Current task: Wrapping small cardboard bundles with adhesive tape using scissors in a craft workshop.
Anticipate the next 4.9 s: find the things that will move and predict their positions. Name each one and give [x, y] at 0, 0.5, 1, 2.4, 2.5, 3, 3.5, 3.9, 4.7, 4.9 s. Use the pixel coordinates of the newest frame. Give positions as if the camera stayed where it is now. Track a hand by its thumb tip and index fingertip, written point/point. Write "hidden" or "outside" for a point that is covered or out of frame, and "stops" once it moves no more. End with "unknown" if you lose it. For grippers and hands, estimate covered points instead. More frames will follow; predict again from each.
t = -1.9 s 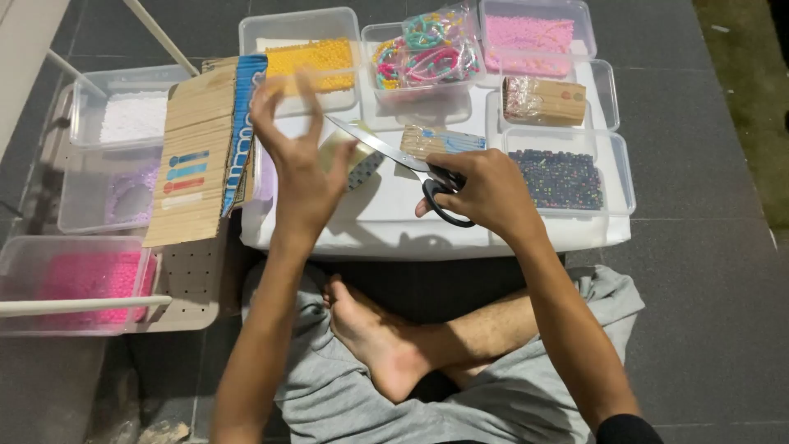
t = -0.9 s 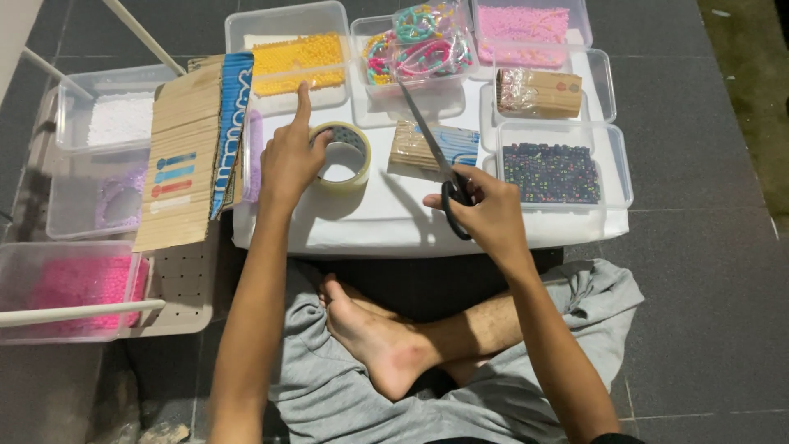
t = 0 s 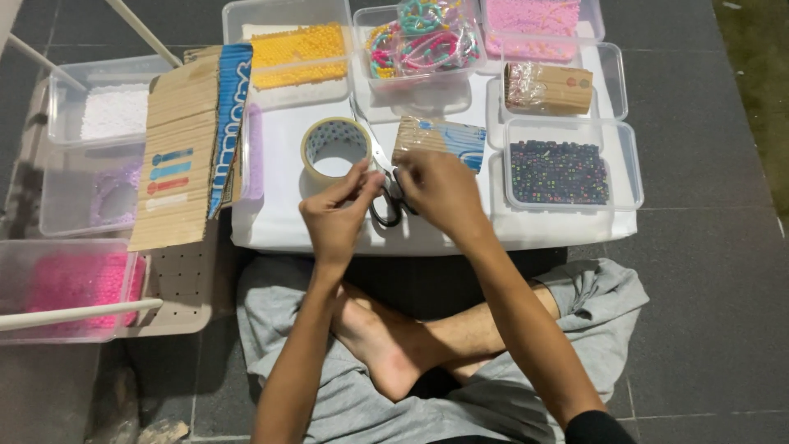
roll of clear tape: [335, 152] [335, 152] [335, 152] [335, 152] [335, 152] [335, 152] [335, 152] [335, 152] [355, 137] [356, 147]
left hand: [384, 181]/[366, 159] [426, 161]/[427, 161] [418, 149]/[419, 134] [427, 170]/[429, 156] [425, 172]/[428, 160] [424, 169]/[427, 161] [413, 155]/[420, 163] [412, 154]/[422, 162] [348, 167]/[348, 159] [321, 153]/[312, 130]
right hand: [400, 176]/[400, 167] [423, 181]/[429, 161] [445, 126]/[446, 124] [414, 123]/[433, 92] [416, 126]/[414, 118] [411, 125]/[418, 118] [408, 125]/[416, 122] [411, 119]/[428, 123] [377, 153]/[376, 148] [371, 166]/[372, 180]

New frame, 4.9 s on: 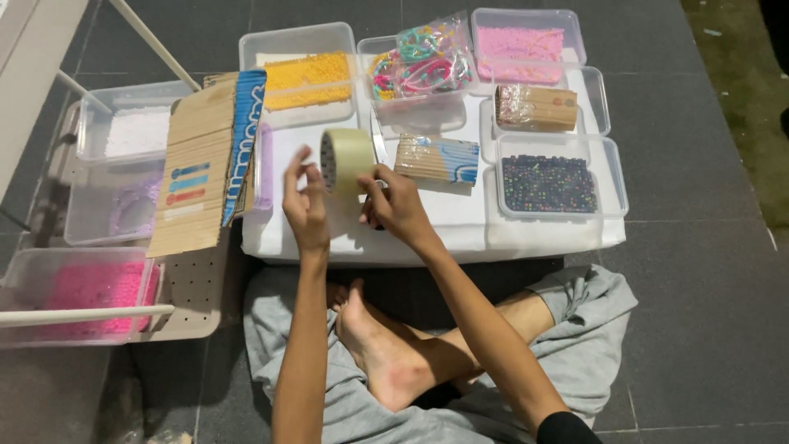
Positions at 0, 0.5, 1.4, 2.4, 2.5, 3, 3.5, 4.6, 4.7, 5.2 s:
black-handled scissors: [380, 154] [380, 154] [380, 154] [385, 164] [398, 150] [423, 156] [397, 142] [386, 123] [380, 120] [415, 123]
roll of clear tape: [348, 160] [338, 166] [329, 180] [330, 176] [331, 174] [329, 174] [331, 176] [339, 170] [337, 170] [319, 159]
left hand: [315, 166]/[307, 146] [328, 145]/[331, 145] [305, 95]/[314, 99] [325, 100]/[322, 88] [327, 101]/[322, 87] [327, 101]/[322, 88] [329, 105]/[326, 91] [323, 138]/[274, 110] [320, 139]/[286, 110] [230, 152]/[260, 132]
right hand: [362, 177]/[363, 191] [344, 195]/[359, 193] [346, 209]/[347, 210] [396, 208]/[403, 158] [398, 211]/[408, 157] [421, 215]/[440, 158] [398, 195]/[418, 140] [392, 179]/[408, 116] [388, 188]/[406, 114] [413, 185]/[438, 114]

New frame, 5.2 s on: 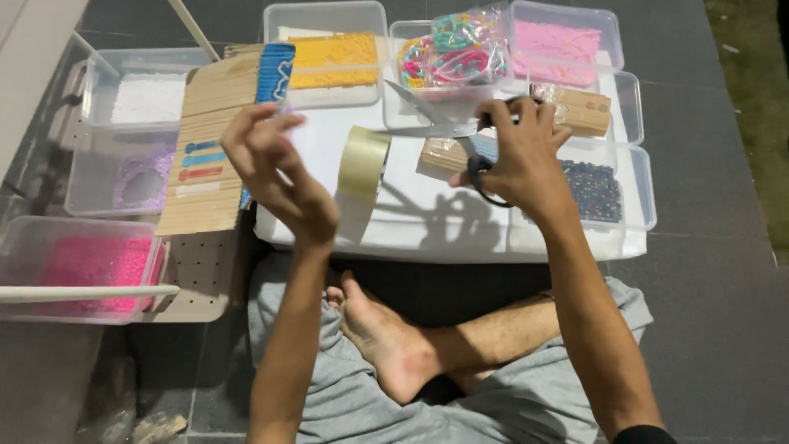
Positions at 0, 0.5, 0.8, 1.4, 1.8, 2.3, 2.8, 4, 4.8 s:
black-handled scissors: [459, 130] [430, 168] [404, 173] stops
roll of clear tape: [364, 163] [359, 154] [335, 140] [336, 153] stops
small cardboard bundle with blue print: [454, 155] [454, 155] [454, 155] [454, 155] [454, 155] [476, 158] [464, 178] [462, 164] [476, 165]
left hand: [276, 152]/[302, 129] [326, 144]/[322, 103] [388, 160]/[336, 85] [404, 186]/[365, 124] [447, 215]/[437, 179] [441, 177]/[453, 136] [433, 146]/[441, 156] [438, 157]/[442, 156] [446, 164]/[435, 151]
right hand: [444, 191]/[476, 119] [428, 211]/[438, 178] [400, 202]/[412, 183] [409, 181]/[403, 174] [466, 217]/[461, 209] [487, 191]/[493, 180] [467, 167]/[472, 154] [437, 172]/[462, 177] [449, 188]/[452, 165]

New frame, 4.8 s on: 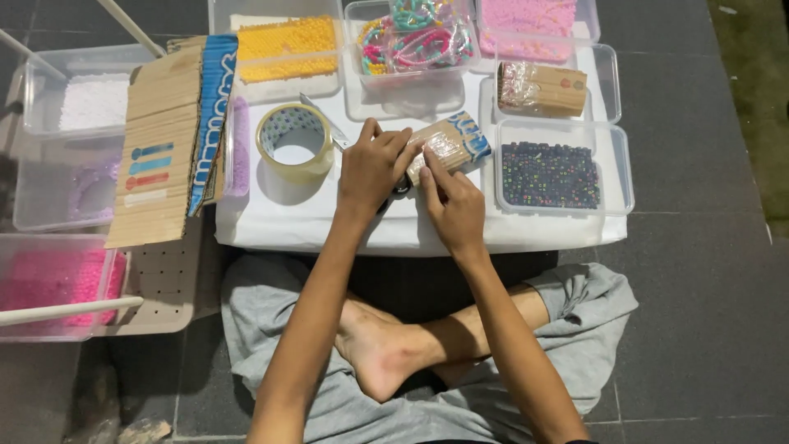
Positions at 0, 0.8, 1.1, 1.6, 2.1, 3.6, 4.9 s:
roll of clear tape: [293, 142] [291, 139] [322, 161] [323, 168] [329, 171] stops
left hand: [421, 145]/[410, 132] [320, 158]/[286, 119] [331, 165]/[305, 128] [329, 158]/[323, 158] [331, 102]/[325, 109] [332, 70]/[350, 43] [322, 125]/[324, 129]
right hand: [422, 171]/[425, 147] [378, 193]/[380, 180] [328, 196]/[336, 189] [329, 207]/[348, 200] [330, 208]/[347, 206] [340, 207]/[349, 204] [336, 205]/[343, 201]

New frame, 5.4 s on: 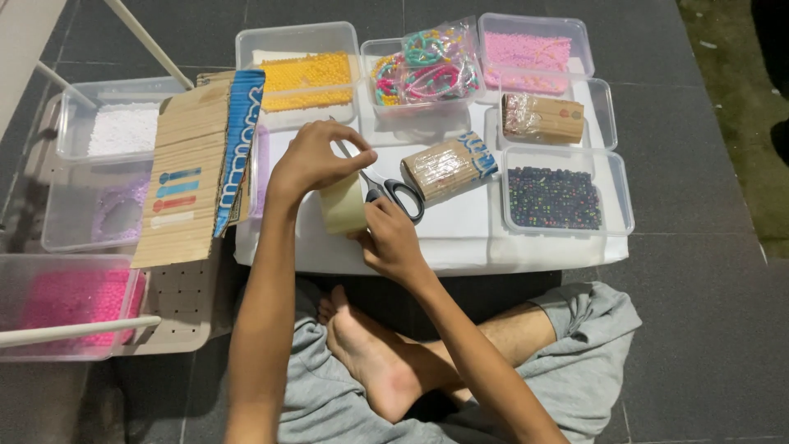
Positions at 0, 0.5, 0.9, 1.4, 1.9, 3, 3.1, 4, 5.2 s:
black-handled scissors: [372, 181] [372, 181] [372, 181] [372, 181] [372, 181] [391, 205] [390, 212] [467, 184] [428, 179]
roll of clear tape: [343, 203] [348, 206] [348, 209] [344, 197] [343, 196] [351, 179] [349, 188] [359, 180] [363, 194]
left hand: [373, 155]/[363, 155] [363, 152]/[359, 154] [356, 148]/[345, 157] [370, 128]/[335, 52] [345, 157]/[332, 159] [360, 158]/[349, 156] [367, 156]/[350, 155] [373, 153]/[364, 142] [383, 162]/[374, 153]
right hand: [348, 227]/[355, 225] [348, 227]/[359, 225] [348, 227]/[361, 228] [364, 236]/[355, 223] [344, 227]/[359, 225] [396, 221]/[400, 185] [394, 230]/[399, 187] [482, 236]/[487, 175] [420, 238]/[444, 175]

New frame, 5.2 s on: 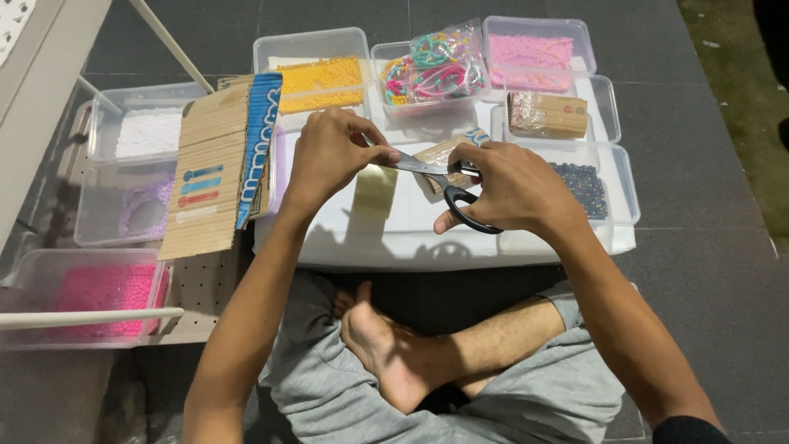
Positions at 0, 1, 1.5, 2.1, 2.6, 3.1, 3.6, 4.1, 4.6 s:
black-handled scissors: [438, 173] [439, 182] [430, 186] [380, 199] [400, 210] stops
roll of clear tape: [375, 191] [362, 171] [332, 156] [323, 164] stops
small cardboard bundle with blue print: [449, 158] [449, 158] [449, 158] [449, 158] [449, 158] [453, 161] [451, 171] [437, 176] [438, 172]
left hand: [394, 160]/[385, 151] [327, 148]/[358, 151] [376, 170]/[342, 150] [385, 185]/[347, 162] [437, 190]/[400, 180] [441, 186]/[424, 145] [413, 176]/[431, 149] [410, 165]/[424, 148] [429, 191]/[428, 150]
right hand: [431, 231]/[453, 171] [434, 222]/[454, 184] [426, 229]/[436, 187] [374, 224]/[398, 203] [440, 174]/[418, 178] [472, 147]/[470, 149] [479, 137]/[476, 140] [431, 166]/[433, 164] [422, 174]/[450, 133]

